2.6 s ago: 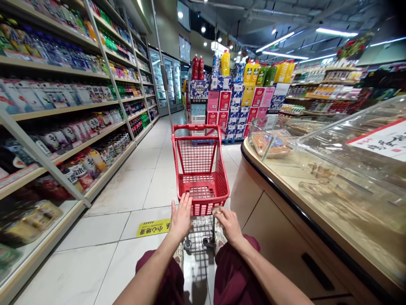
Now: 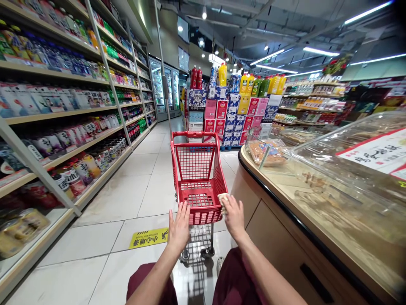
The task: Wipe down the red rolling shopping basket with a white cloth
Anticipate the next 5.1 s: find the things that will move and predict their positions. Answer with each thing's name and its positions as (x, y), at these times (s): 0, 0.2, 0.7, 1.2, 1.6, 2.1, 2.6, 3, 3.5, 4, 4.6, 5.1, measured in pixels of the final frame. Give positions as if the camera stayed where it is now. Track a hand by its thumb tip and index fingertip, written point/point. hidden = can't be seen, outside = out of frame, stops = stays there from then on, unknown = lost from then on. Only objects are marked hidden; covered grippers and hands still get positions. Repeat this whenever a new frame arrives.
white cloth: (223, 201) (198, 203) (206, 205) (226, 202) (224, 203) (203, 204) (211, 203) (224, 203) (214, 205) (207, 206) (210, 205) (207, 205)
left hand: (181, 225)/(190, 205) (184, 223)/(192, 205) (185, 225)/(193, 206) (189, 226)/(194, 207) (189, 226)/(194, 207) (190, 228)/(195, 208) (187, 225)/(193, 206) (188, 227)/(195, 207) (189, 226)/(195, 208) (187, 227)/(195, 208) (187, 227)/(194, 207) (186, 213)/(192, 200)
right hand: (223, 210)/(213, 200) (210, 214)/(201, 203) (217, 214)/(208, 203) (224, 214)/(216, 201) (223, 214)/(215, 201) (215, 217)/(206, 204) (217, 216)/(209, 203) (224, 215)/(216, 201) (220, 215)/(212, 202) (216, 217)/(207, 205) stops

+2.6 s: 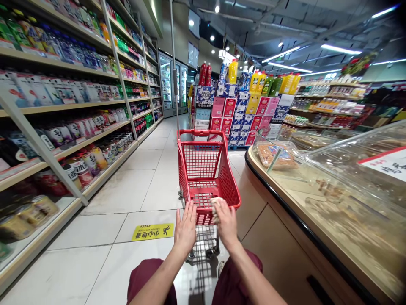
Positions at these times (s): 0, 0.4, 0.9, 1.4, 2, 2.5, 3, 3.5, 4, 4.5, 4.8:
red rolling shopping basket: (207, 183) (208, 184) (208, 185) (207, 184) (208, 184) (206, 183) (204, 188) (197, 189) (182, 191) (184, 208) (184, 215)
white cloth: (215, 204) (228, 205) (218, 206) (211, 206) (214, 207) (210, 206) (218, 208) (237, 208) (230, 207) (234, 217) (246, 215)
left hand: (189, 224)/(196, 205) (190, 226)/(198, 207) (191, 226)/(198, 208) (189, 227)/(198, 207) (190, 226)/(198, 207) (189, 212)/(195, 199) (192, 220)/(196, 208) (196, 211)/(202, 195) (189, 211)/(193, 193) (188, 231)/(192, 207) (182, 237)/(189, 210)
right hand: (221, 218)/(213, 204) (228, 217)/(220, 202) (223, 217)/(216, 203) (219, 219)/(210, 206) (220, 218)/(212, 204) (221, 216)/(212, 204) (224, 216)/(215, 205) (240, 216)/(232, 204) (235, 212)/(230, 200) (230, 225)/(229, 207) (240, 221)/(233, 208)

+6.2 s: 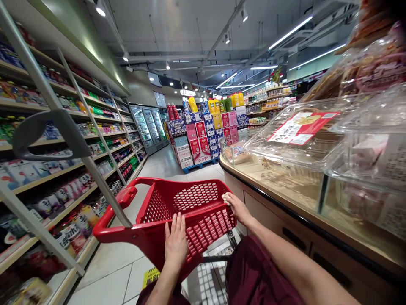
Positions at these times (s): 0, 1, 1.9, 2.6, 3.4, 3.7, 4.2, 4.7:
white cloth: (226, 198) hidden (207, 206) (190, 222) (160, 218) (181, 219) stops
left hand: (184, 239)/(184, 217) (184, 237)/(184, 216) (181, 239)/(180, 217) (152, 240)/(149, 221) (157, 227)/(159, 214) (178, 224)/(181, 214) (172, 227)/(176, 216) (166, 229)/(173, 216)

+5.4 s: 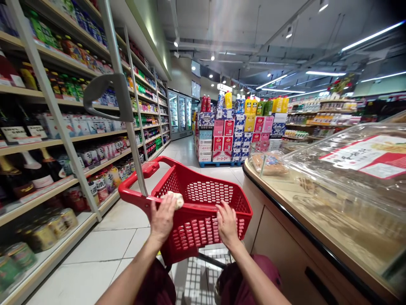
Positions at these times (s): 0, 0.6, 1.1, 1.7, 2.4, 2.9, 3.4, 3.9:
white cloth: (177, 201) (188, 203) (178, 200) (190, 202) (199, 204) (215, 207) (228, 206) (221, 205)
left hand: (170, 210)/(178, 198) (175, 211)/(184, 199) (174, 210)/(182, 198) (181, 211)/(189, 200) (196, 217)/(199, 204) (190, 221)/(191, 204) stops
right hand: (219, 212)/(215, 205) (212, 214)/(207, 206) (208, 213)/(204, 204) (211, 217)/(207, 206) (202, 214)/(197, 203) (216, 214)/(211, 204) (234, 214)/(227, 204) (231, 216)/(223, 204)

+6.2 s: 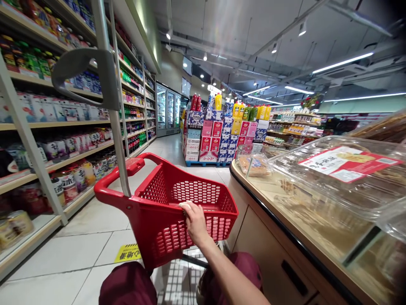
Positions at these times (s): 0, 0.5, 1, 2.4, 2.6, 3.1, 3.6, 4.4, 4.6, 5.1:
white cloth: (184, 205) (167, 204) (190, 206) (206, 205) (230, 207) (215, 205) (192, 204) (148, 197) (165, 203) (142, 220)
right hand: (192, 215)/(183, 205) (173, 213)/(163, 203) (191, 215)/(181, 205) (220, 219)/(211, 205) (228, 220)/(220, 204) (223, 220)/(215, 205) (205, 220)/(194, 206) (156, 210)/(147, 199) (165, 212)/(155, 200) (137, 233)/(129, 229)

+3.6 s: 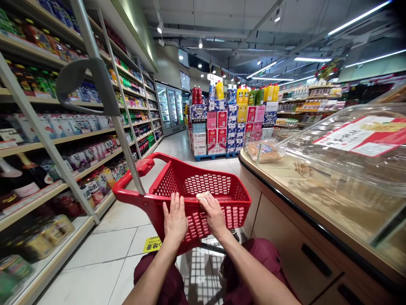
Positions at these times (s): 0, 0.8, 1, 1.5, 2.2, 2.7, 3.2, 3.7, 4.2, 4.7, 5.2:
white cloth: (202, 197) (160, 194) (177, 197) (158, 215) (148, 217) (114, 142) (128, 178) (137, 197) (149, 228) (167, 212) (187, 201)
left hand: (184, 215)/(182, 197) (152, 218)/(154, 197) (151, 219)/(151, 198) (138, 219)/(135, 198) (152, 217)/(152, 211) (123, 190)/(113, 173) (126, 204)/(120, 185) (127, 209)/(120, 189) (134, 226)/(129, 206) (156, 223)/(155, 204) (176, 224)/(179, 205)
right hand: (217, 210)/(205, 198) (169, 205)/(159, 195) (178, 206)/(167, 195) (155, 227)/(148, 223) (157, 220)/(147, 208) (126, 163)/(108, 157) (131, 185)/(117, 182) (135, 196)/(123, 194) (148, 233)/(142, 232) (171, 221)/(164, 218) (193, 216)/(186, 210)

